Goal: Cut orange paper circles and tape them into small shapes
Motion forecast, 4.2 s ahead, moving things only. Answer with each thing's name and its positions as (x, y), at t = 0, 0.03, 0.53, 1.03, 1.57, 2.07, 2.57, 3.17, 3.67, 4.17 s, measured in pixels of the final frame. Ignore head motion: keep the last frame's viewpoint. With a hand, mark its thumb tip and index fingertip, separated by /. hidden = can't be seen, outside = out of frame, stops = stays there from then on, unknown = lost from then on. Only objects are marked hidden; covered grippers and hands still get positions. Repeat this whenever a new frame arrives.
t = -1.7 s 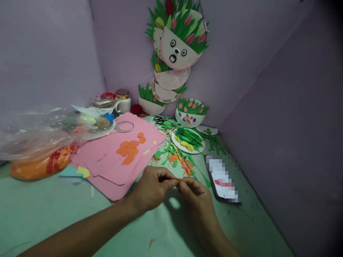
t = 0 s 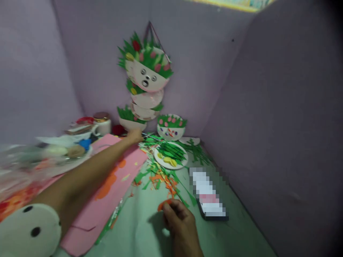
black-handled scissors: (144, 135) (144, 135) (145, 132) (141, 158) (129, 225) (129, 226) (132, 223) (138, 233) stops
folded orange paper piece: (164, 204) (162, 203) (165, 203) (164, 201) (162, 201) (159, 198) (162, 199) (158, 205) (151, 210) (151, 210)
right hand: (163, 203)/(162, 209) (164, 202)/(163, 208) (163, 201)/(163, 207) (162, 203)/(166, 202) (157, 201)/(163, 200) (155, 197)/(160, 195) (159, 199)/(162, 199) (154, 207)/(159, 203) (149, 213)/(154, 208) (148, 213)/(153, 208)

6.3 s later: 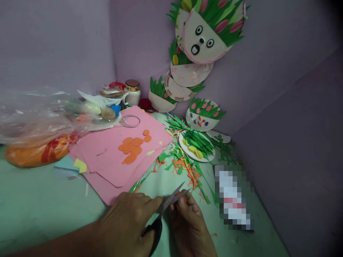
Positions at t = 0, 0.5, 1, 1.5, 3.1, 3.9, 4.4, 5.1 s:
black-handled scissors: (162, 211) (162, 210) (161, 209) (161, 209) (153, 194) (154, 197) (155, 197) (159, 195)
folded orange paper piece: (182, 196) (183, 197) (184, 194) (187, 195) (169, 211) (164, 209) (167, 204) (165, 208)
left hand: (148, 228)/(160, 212) (147, 228)/(160, 213) (145, 226)/(157, 219) (143, 226)/(159, 214) (165, 211)/(163, 196) (160, 217)/(161, 196) (165, 218)/(162, 194) (165, 217)/(165, 195)
right hand: (179, 199)/(182, 195) (179, 197)/(181, 193) (181, 196)/(183, 192) (181, 195)/(184, 191) (170, 215)/(165, 214) (174, 220)/(162, 214) (172, 220)/(161, 207) (158, 210)/(158, 215)

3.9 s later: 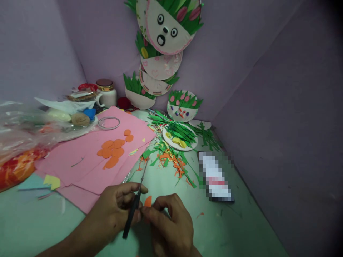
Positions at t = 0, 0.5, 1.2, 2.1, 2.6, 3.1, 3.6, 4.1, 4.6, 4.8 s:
black-handled scissors: (137, 196) (138, 196) (142, 193) (149, 210) (148, 208) (148, 209) (148, 210) (145, 209) (144, 207) (142, 207)
folded orange paper piece: (148, 205) (150, 200) (149, 204) (169, 185) stops
left hand: (144, 215)/(145, 193) (148, 214)/(147, 191) (148, 213)/(149, 191) (137, 228)/(147, 219) (138, 226)/(145, 223) (137, 229)/(148, 215) (137, 227)/(145, 221) (135, 226)/(139, 228) (130, 228)/(135, 228) (126, 227)/(132, 227)
right hand: (157, 213)/(144, 210) (155, 213)/(142, 204) (139, 208)/(142, 213) (163, 188)/(167, 185) (162, 190)/(165, 189) (161, 190)/(166, 190) stops

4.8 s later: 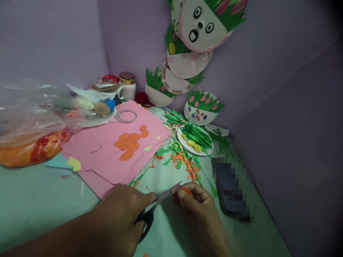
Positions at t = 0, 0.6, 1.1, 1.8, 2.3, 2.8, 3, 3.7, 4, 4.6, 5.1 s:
black-handled scissors: (155, 205) (154, 204) (147, 188) (152, 189) (150, 181) (151, 186) (152, 185) (158, 205) (157, 203) (155, 199) (161, 180)
folded orange paper piece: (184, 191) (184, 192) (174, 190) (165, 207) (154, 211) (156, 208) (159, 204) (182, 190) stops
orange paper circle: (126, 155) (126, 155) (126, 155) (126, 155) (126, 155) (126, 155) (126, 155) (126, 155) (127, 153) (168, 165) (213, 232)
left hand: (139, 222)/(144, 223) (134, 219)/(146, 217) (156, 200)/(156, 188) (161, 209)/(161, 187) (161, 198)/(157, 180) (152, 200)/(154, 186) (151, 200)/(154, 186) (140, 225)/(146, 212) (144, 213)/(146, 215) (132, 216)/(152, 189) (160, 200)/(168, 193)
right hand: (178, 192)/(181, 194) (179, 193)/(180, 194) (173, 195)/(174, 194) (161, 209)/(157, 206) (173, 195)/(172, 189) (163, 210)/(155, 206) (168, 204)/(161, 206) (160, 163)/(159, 164) (122, 157)/(131, 154) (167, 159)/(167, 159) (215, 227)/(214, 232)

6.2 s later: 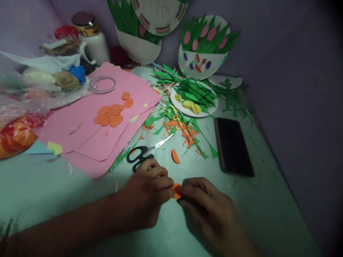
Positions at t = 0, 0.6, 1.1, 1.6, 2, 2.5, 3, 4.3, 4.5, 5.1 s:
orange paper circle: (176, 191) (171, 195) (176, 192) (175, 188) (176, 188) (176, 187) (175, 187) (179, 200) (173, 198) (162, 183)
left hand: (165, 194)/(175, 197) (158, 199)/(168, 200) (163, 194)/(173, 196) (163, 191)/(170, 196) (169, 186)/(171, 191) (170, 186)/(170, 193) (168, 184)/(171, 184) (167, 196)/(173, 200) (166, 196)/(174, 195) (153, 181)/(166, 183)
right hand: (188, 197)/(178, 191) (180, 201)/(174, 196) (183, 199)/(177, 194) (184, 197)/(179, 193) (184, 192)/(181, 195) (184, 189)/(182, 195) (184, 189)/(185, 197) (186, 209)/(182, 195) (184, 200)/(178, 201) (183, 187)/(170, 187)

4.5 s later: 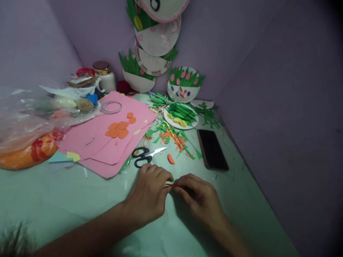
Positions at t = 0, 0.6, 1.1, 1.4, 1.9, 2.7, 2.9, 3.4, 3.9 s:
black-handled scissors: (150, 154) (150, 154) (150, 154) (150, 154) (150, 154) (151, 152) (153, 151) (143, 155) (160, 171)
orange paper circle: (172, 186) (165, 167) (164, 160) (162, 162) (164, 165) (178, 144) (170, 143) (175, 149) (177, 151)
left hand: (167, 184)/(172, 183) (159, 167)/(167, 166) (167, 163)/(169, 168) (162, 162)/(161, 173) (164, 169)/(164, 174) (134, 162)/(147, 155) (138, 159)/(150, 153) (153, 153)/(157, 156) (142, 178)/(160, 155)
right hand: (179, 186)/(175, 187) (177, 170)/(169, 168) (173, 166)/(169, 164) (166, 167)/(164, 160) (165, 165)/(166, 164) (174, 144)/(176, 145) (171, 140)/(173, 142) (176, 148)/(177, 148) (177, 156)/(181, 151)

